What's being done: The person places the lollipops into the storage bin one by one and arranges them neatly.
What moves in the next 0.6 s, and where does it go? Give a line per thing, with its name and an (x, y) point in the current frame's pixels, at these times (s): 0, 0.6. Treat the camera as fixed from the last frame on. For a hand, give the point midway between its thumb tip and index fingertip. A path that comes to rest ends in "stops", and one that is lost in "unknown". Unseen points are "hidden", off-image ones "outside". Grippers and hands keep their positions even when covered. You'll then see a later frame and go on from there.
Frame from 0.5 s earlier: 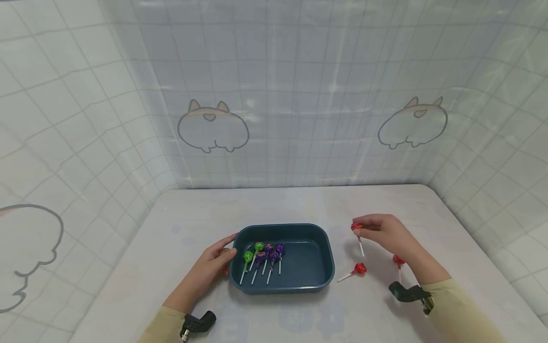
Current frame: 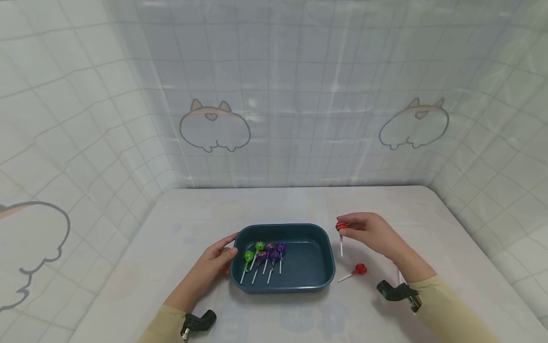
red lollipop: (342, 232) (313, 236)
right hand: (333, 229) (303, 234)

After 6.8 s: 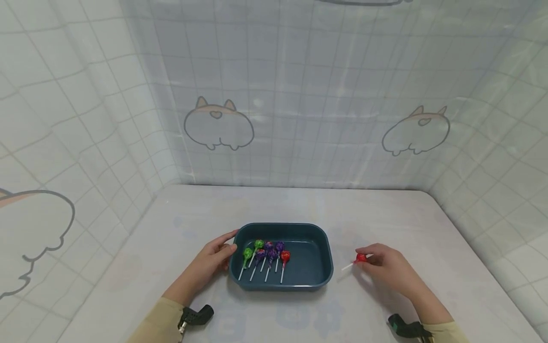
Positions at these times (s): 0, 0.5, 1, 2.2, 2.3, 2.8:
red lollipop: (358, 260) (359, 261) (359, 257) (322, 237) (317, 238) (300, 247)
right hand: (351, 262) (353, 261) (350, 256) (313, 237) (309, 237) (292, 245)

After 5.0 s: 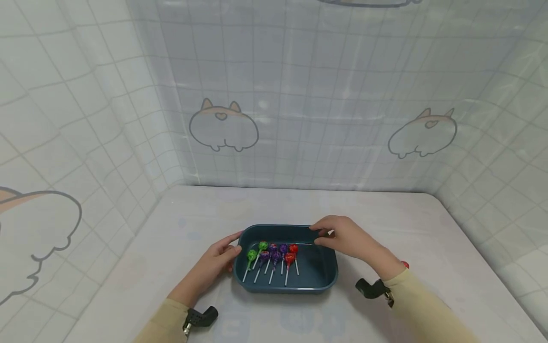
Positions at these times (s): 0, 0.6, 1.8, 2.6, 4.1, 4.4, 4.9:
red lollipop: (405, 266) (405, 266) (405, 266) (402, 270) (373, 241) (365, 238) (340, 239)
right hand: (306, 238) (337, 236) (386, 252) (390, 271) (367, 240) (360, 238) (334, 237)

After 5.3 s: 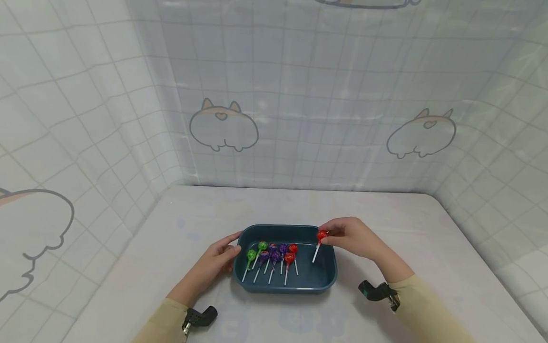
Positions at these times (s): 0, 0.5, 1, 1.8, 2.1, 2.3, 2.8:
red lollipop: (320, 239) (304, 248) (299, 256) (298, 258) (298, 257) (298, 256) (301, 252)
right hand: (313, 239) (297, 247) (294, 257) (293, 259) (294, 258) stops

